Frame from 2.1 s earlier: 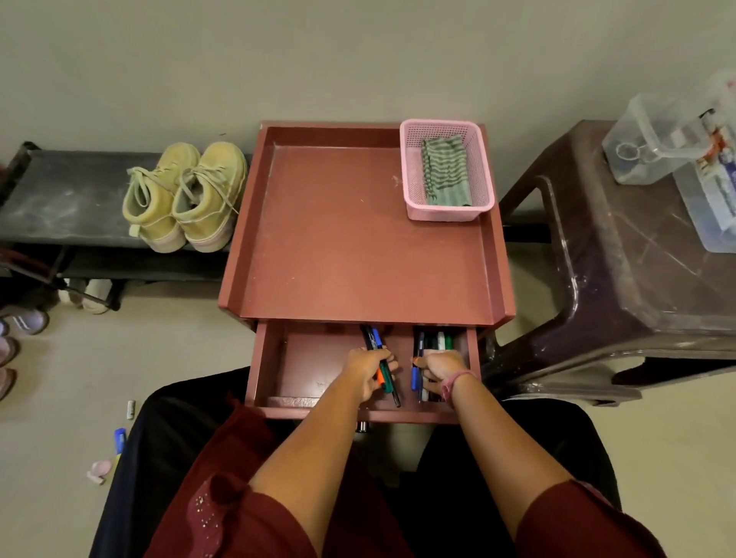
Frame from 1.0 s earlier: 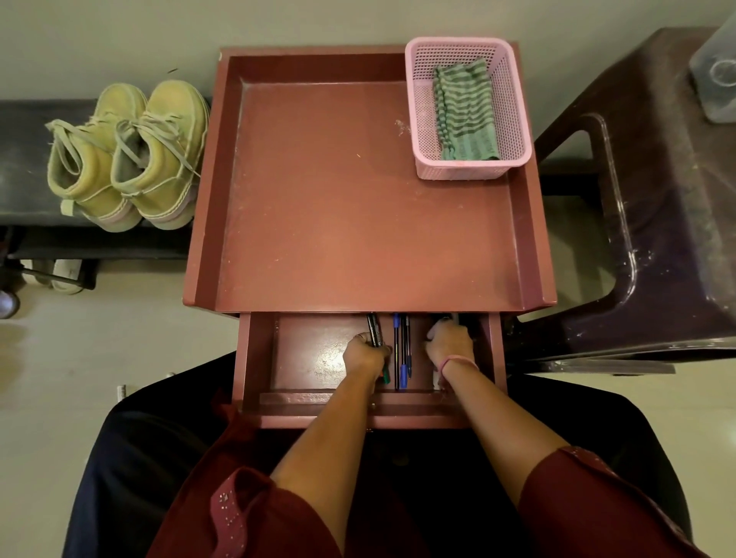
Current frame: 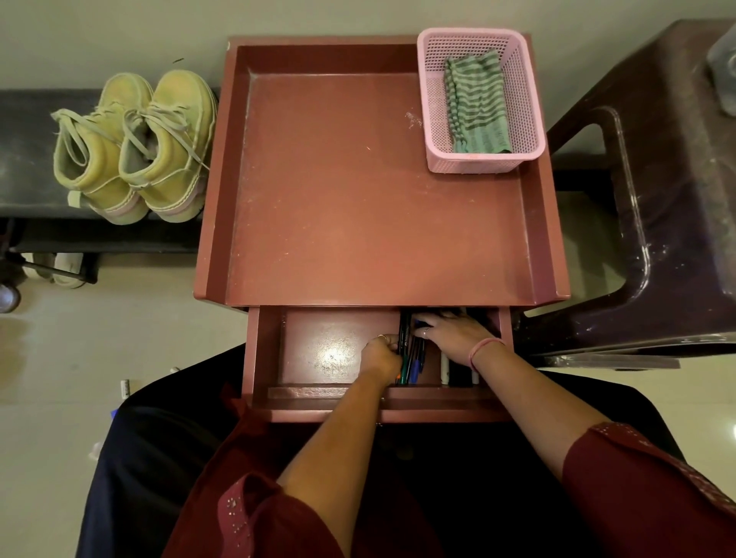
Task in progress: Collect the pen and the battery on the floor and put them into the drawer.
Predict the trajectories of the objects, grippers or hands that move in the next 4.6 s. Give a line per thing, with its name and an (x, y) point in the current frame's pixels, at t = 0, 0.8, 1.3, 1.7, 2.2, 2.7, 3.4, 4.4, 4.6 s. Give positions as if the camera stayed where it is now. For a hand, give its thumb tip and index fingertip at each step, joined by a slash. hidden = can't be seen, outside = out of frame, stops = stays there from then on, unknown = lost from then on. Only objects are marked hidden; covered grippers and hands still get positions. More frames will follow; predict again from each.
bunch of coloured pens: (407, 349) (417, 347) (418, 346) (418, 347) (410, 371) stops
white battery: hidden hidden hidden hidden hidden hidden (154, 407) (208, 376) (210, 368)
left hand: (392, 360)/(401, 343) (404, 368)/(412, 344) (399, 360)/(402, 344) (397, 362)/(402, 344) (308, 355)/(315, 342) outside (127, 478)/(128, 467) (162, 438)/(165, 437) (156, 424)/(153, 420)
right hand: (436, 333)/(411, 327) (431, 315)/(436, 328) (440, 311)/(435, 320) (441, 320)/(430, 316) (362, 338)/(342, 329) (57, 374)/(47, 364) (155, 367)/(151, 383) (216, 368)/(229, 366) (217, 362)/(222, 364)

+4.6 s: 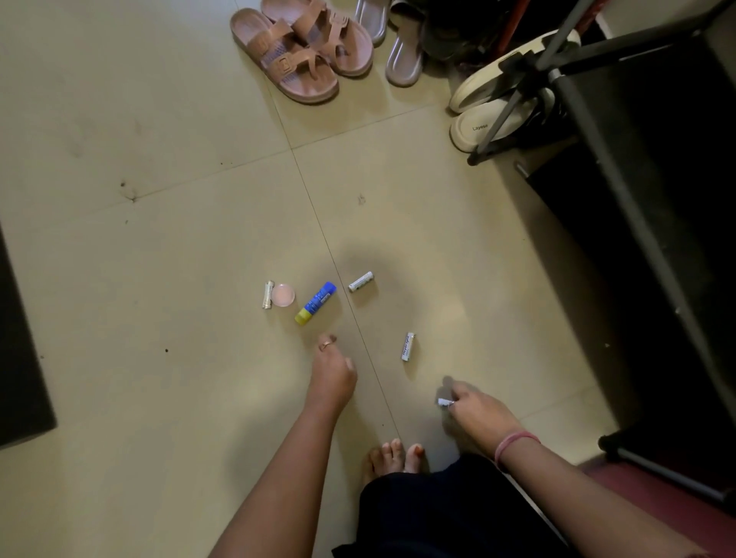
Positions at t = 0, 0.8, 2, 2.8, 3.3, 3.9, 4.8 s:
white battery: (445, 402) (470, 374) (444, 364) (477, 346) outside hidden hidden
white battery: hidden hidden hidden (298, 345) (651, 543) hidden hidden
white battery: (361, 281) (361, 281) (255, 299) (309, 334) (698, 515) hidden hidden
white battery: (268, 295) (268, 295) (268, 293) (321, 321) outside hidden hidden
left hand: (342, 360)/(340, 343) (367, 300)/(373, 295) (272, 301)/(257, 300) (332, 343)/(332, 344) outside unknown
right hand: (457, 408)/(450, 406) (466, 388)/(473, 366) (438, 381)/(446, 359) (472, 364)/(468, 328) outside unknown

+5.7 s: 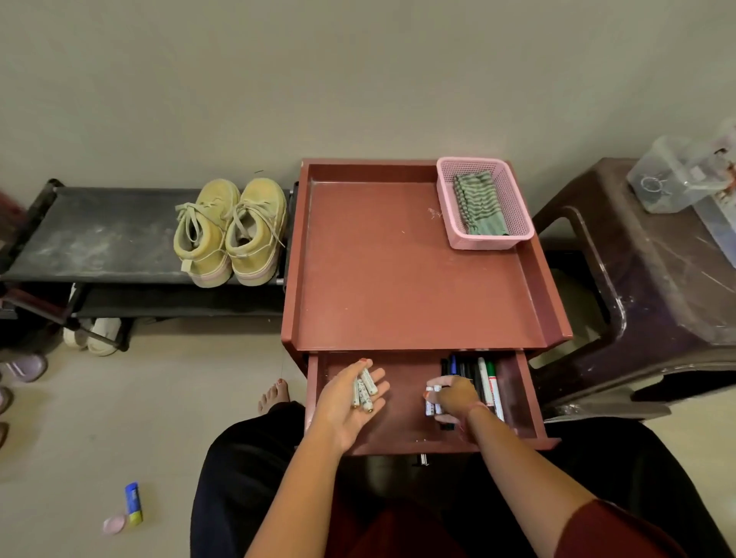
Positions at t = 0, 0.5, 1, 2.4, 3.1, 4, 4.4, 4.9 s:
white battery: (437, 400) (425, 413) (429, 417) stops
white battery: (357, 395) (353, 389) (351, 389) (374, 397) hidden hidden hidden hidden
white battery: (365, 397) (360, 391) (358, 391) (381, 403) hidden hidden hidden hidden
white battery: (368, 381) (364, 376) (361, 377) (390, 404) (412, 417) (376, 428) (388, 425) (403, 422)
white battery: (429, 400) (421, 410) (423, 417) stops
left hand: (368, 365)/(378, 366) (362, 360)/(370, 360) (360, 360)/(367, 359) (383, 379)/(385, 374) (379, 387)/(386, 390) (344, 381)/(348, 382) (348, 380)/(349, 378) (357, 386)/(360, 383)
right hand: (428, 395)/(426, 387) (426, 400)/(425, 399) (428, 405)/(429, 400) (376, 387)/(376, 393) (415, 403)/(415, 408) (377, 416)/(374, 412) (376, 418)/(374, 410) (404, 403)/(403, 399)

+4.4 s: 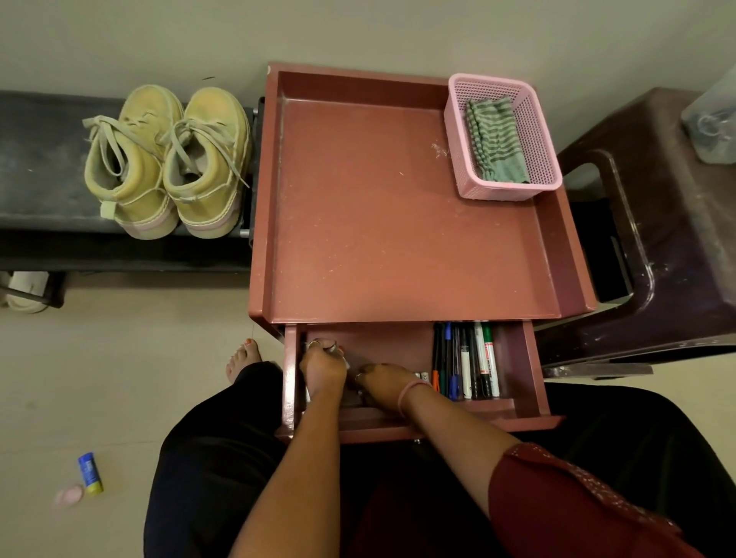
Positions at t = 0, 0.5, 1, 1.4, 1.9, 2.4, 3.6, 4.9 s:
white battery: hidden hidden (386, 392) (397, 387) stops
white battery: (376, 399) (392, 395) (410, 391) (412, 388) stops
left hand: (331, 350)/(332, 347) (342, 355)/(345, 351) (379, 379)/(377, 375) (385, 387)/(394, 384) (394, 394)/(396, 388) (385, 388)/(389, 392) (143, 418)/(151, 392) outside
right hand: (363, 391)/(360, 380) (394, 373)/(392, 367) (408, 379)/(399, 369) (424, 375)/(408, 371) (456, 349)/(439, 348) (453, 363)/(435, 361) (252, 385)/(230, 384) (81, 494)/(69, 492)

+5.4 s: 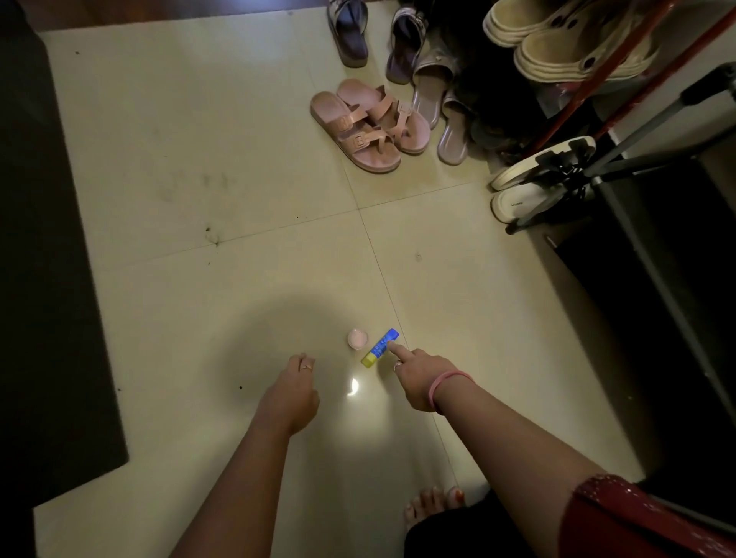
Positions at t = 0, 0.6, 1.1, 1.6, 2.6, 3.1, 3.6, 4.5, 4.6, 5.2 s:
blue and yellow glue stick: (381, 347) (393, 360) (430, 399) (530, 391) hidden outside outside outside outside outside
small round pink container: (357, 339) (357, 339) (356, 338) (375, 388) outside outside outside outside outside outside
left hand: (311, 387)/(309, 354) (327, 373)/(326, 341) (351, 363)/(367, 343) (380, 399)/(374, 377) outside outside outside outside outside outside
right hand: (413, 377)/(397, 358) (398, 384)/(378, 366) (458, 444)/(453, 428) (525, 407)/(520, 413) unknown

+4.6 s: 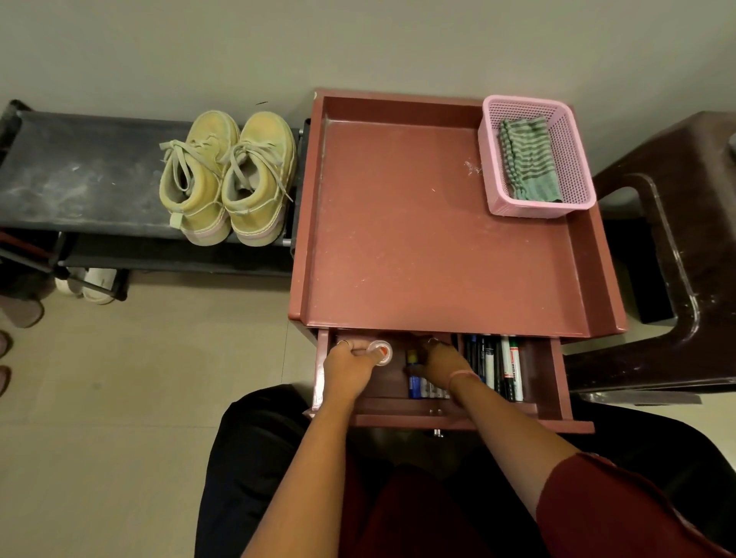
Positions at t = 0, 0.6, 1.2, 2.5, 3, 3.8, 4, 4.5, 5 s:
small round pink container: (381, 352) (397, 360) (399, 368) (403, 387) (403, 387) (403, 387) (403, 387) (403, 387) hidden
red-brown drawer: (442, 381) (442, 381) (442, 381) (442, 381) (442, 381) (442, 375) (441, 370) (439, 354) (437, 337)
left hand: (382, 349)/(374, 347) (397, 363)/(389, 348) (358, 338)/(359, 332) (347, 340)/(348, 333) (302, 357)/(304, 346) (339, 397)/(347, 389) (340, 387)/(344, 387) (342, 339)/(341, 350) (354, 312)/(343, 324)
right hand: (410, 368)/(420, 353) (401, 358)/(395, 351) (398, 371)/(396, 368) (428, 369)/(418, 365) (535, 387)/(530, 378) (555, 428)/(549, 425) (551, 422)/(547, 420) (543, 376)/(536, 385) (530, 320)/(534, 342)

